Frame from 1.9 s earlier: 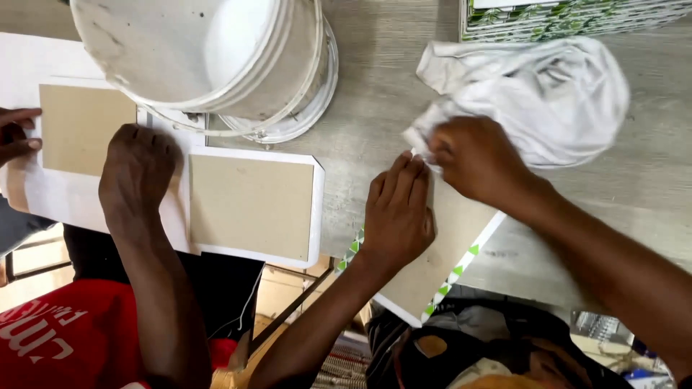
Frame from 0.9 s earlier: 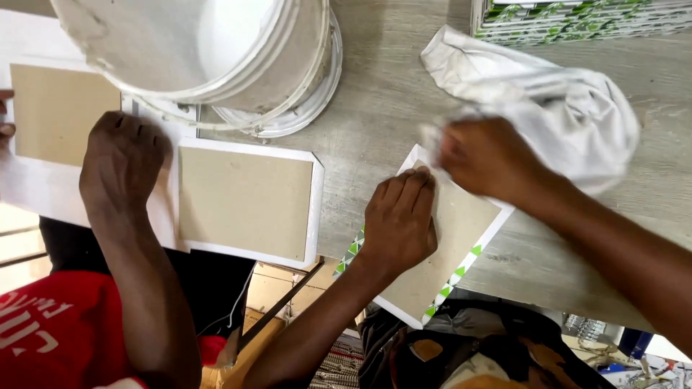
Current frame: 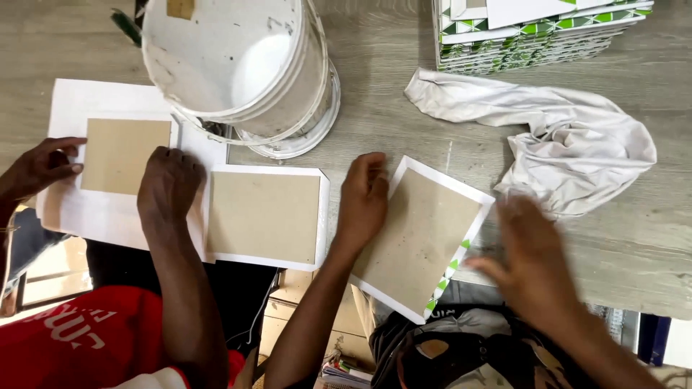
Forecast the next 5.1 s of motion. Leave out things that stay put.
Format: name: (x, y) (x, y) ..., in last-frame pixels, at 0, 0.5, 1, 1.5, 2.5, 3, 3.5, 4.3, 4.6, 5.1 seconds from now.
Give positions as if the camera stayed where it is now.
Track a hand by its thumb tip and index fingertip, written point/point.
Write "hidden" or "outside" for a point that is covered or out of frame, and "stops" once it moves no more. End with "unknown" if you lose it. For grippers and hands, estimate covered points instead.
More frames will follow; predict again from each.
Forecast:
cardboard cover with green-patterned paper edges: (417, 238) (425, 262) (422, 275) (403, 209) (363, 282) (439, 317) (444, 334) (443, 330) (455, 336) (424, 307)
left hand: (379, 176)/(384, 158) (441, 188)/(414, 213) (360, 230)/(348, 283) (357, 246)/(362, 281) (344, 259)/(316, 248) (426, 294)/(428, 263) (447, 278)/(447, 291) (422, 263)/(430, 286) (430, 273)/(421, 297) (368, 260)/(368, 284)
right hand: (466, 263)/(492, 202) (455, 243)/(480, 204) (477, 251)/(475, 255) (495, 232)/(495, 257) (474, 258)/(458, 255) (439, 285)/(435, 295) (453, 274)/(460, 274) (437, 267)/(439, 268) (445, 270)/(451, 278) (481, 252)/(445, 253)

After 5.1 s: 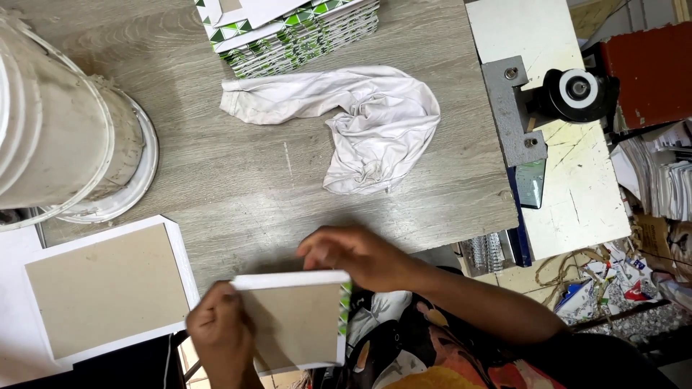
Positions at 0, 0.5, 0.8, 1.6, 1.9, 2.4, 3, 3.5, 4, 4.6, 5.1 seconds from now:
white cloth rag: (373, 120) (373, 120) (373, 120) (373, 120) (373, 120) (373, 120) (373, 120) (373, 120) (373, 120) (373, 120) (349, 118)
cardboard cover with green-patterned paper edges: (292, 322) (329, 292) (333, 295) (337, 290) (343, 294) (340, 294) (348, 296) (300, 236) (289, 247) stops
left hand: (227, 297)/(232, 323) (248, 283)/(270, 301) (256, 280)/(273, 308) (271, 285)/(289, 311) (285, 298)/(306, 311) (278, 293)/(298, 315) (284, 293)/(290, 321) (284, 206)/(262, 176) (299, 205)/(312, 173) (307, 215)/(319, 187) (308, 213)/(315, 210)
right hand: (315, 249)/(299, 259) (351, 227)/(367, 251) (368, 224)/(390, 245) (368, 217)/(390, 244) (367, 213)/(382, 245) (367, 220)/(342, 227) (368, 250)/(406, 243) (322, 161)/(317, 176) (310, 214)/(318, 181) (340, 212)/(333, 187) (340, 211)/(341, 213)

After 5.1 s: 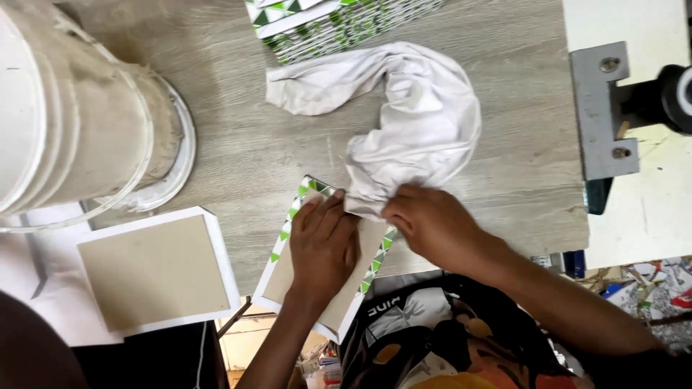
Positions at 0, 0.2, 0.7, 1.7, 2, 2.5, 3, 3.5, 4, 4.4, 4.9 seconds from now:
white cloth rag: (409, 121) (409, 121) (406, 124) (394, 127) (394, 127) (394, 127) (391, 129) (376, 119) (377, 125) (346, 110) (341, 112)
left hand: (353, 220)/(360, 217) (352, 221)/(356, 220) (354, 228)/(333, 191) (352, 221)/(331, 201) (351, 221)/(331, 201) (349, 219)/(331, 195) (344, 216)/(327, 216) (340, 218)/(323, 212) (330, 218)/(327, 205) (327, 223)/(329, 199) (329, 224)/(332, 202)
right hand: (387, 220)/(388, 223) (382, 214)/(391, 221) (365, 205)/(362, 210) (619, 180)/(625, 162) (680, 192)/(685, 177) (394, 242)/(392, 207) (377, 218)/(372, 205) (371, 203)/(366, 207) (380, 210)/(366, 208) (327, 217)/(324, 180) (618, 180)/(612, 176)

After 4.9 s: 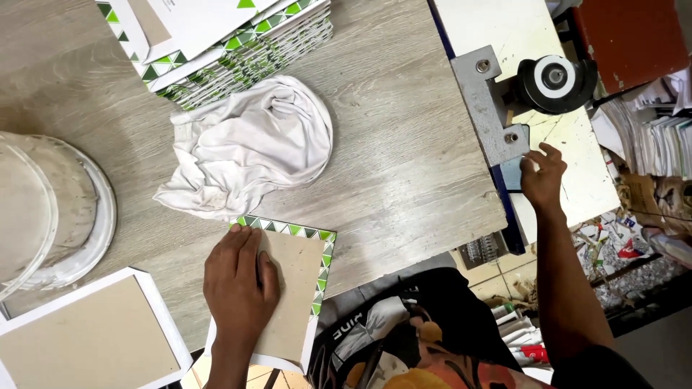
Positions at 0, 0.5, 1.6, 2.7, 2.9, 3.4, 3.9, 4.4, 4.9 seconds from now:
left hand: (260, 254)/(258, 233) (258, 254)/(256, 232) (257, 253)/(257, 232) (257, 253)/(257, 232) (258, 253)/(257, 232) (257, 253)/(257, 231) (260, 251)/(250, 227) (271, 250)/(250, 212) (268, 247)/(249, 213)
right hand: (527, 159)/(522, 156) (533, 177)/(519, 159) (542, 173)/(526, 176) (535, 177)/(522, 181) (536, 178)/(524, 180) (539, 168)/(530, 165) (563, 174)/(544, 175) (348, 257)/(344, 226) (294, 198)/(287, 164)

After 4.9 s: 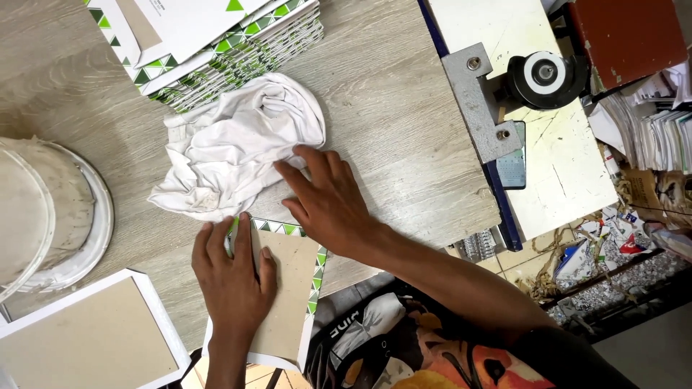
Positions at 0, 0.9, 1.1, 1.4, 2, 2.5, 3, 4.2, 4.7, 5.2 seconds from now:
white cloth rag: (240, 143) (233, 151) (251, 158) (239, 157) (235, 152) (276, 171) (318, 119) (333, 113) stops
cardboard cover with green-patterned paper edges: (267, 294) (207, 301) (191, 301) (182, 300) (178, 304) (217, 314) (211, 337) (227, 369) (267, 379) (241, 345)
left hand: (262, 249)/(243, 215) (236, 261)/(231, 234) (234, 260)/(229, 234) (229, 261)/(234, 238) (226, 261)/(236, 247) (232, 261)/(241, 251) (178, 383)/(175, 361) (356, 330)/(378, 373) (386, 333)/(390, 373) (338, 344)/(350, 377)
right hand: (288, 200)/(280, 166) (233, 215)/(242, 220) (289, 232)/(296, 231) (259, 227)/(265, 230) (247, 220)/(255, 224) (317, 237)/(320, 239) (335, 174)/(331, 183) (315, 274)/(337, 296) (338, 231)/(364, 264) (327, 272)/(362, 283)

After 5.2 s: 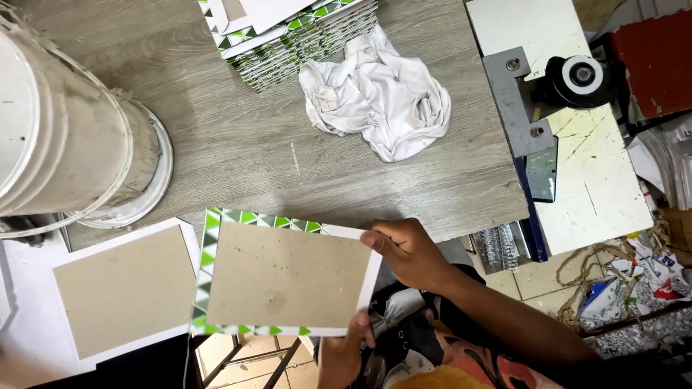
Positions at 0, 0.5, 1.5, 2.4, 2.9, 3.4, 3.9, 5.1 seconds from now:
white cloth rag: (376, 97) (376, 97) (376, 97) (376, 97) (376, 97) (376, 97) (376, 97) (349, 140)
cardboard cover with green-patterned paper edges: (287, 276) (342, 276) (333, 325) outside (267, 22) stops
cardboard cover with white paper flaps: (128, 291) (128, 291) (128, 291) (137, 297) (221, 269) (358, 259) (334, 224) (321, 244)
left hand: (362, 314)/(368, 350) (385, 333)/(381, 331) (308, 298)/(324, 319) (155, 338)/(159, 332) (252, 324)/(228, 318) (270, 281)/(272, 231) (282, 194)/(291, 183) (327, 217)/(332, 214)
right hand: (364, 234)/(393, 251) (370, 211)/(387, 234) (375, 221)/(375, 245) (393, 15)/outside (309, 230)/(283, 194) (374, 229)/(372, 228) (359, 199)/(349, 166) (374, 199)/(382, 205)

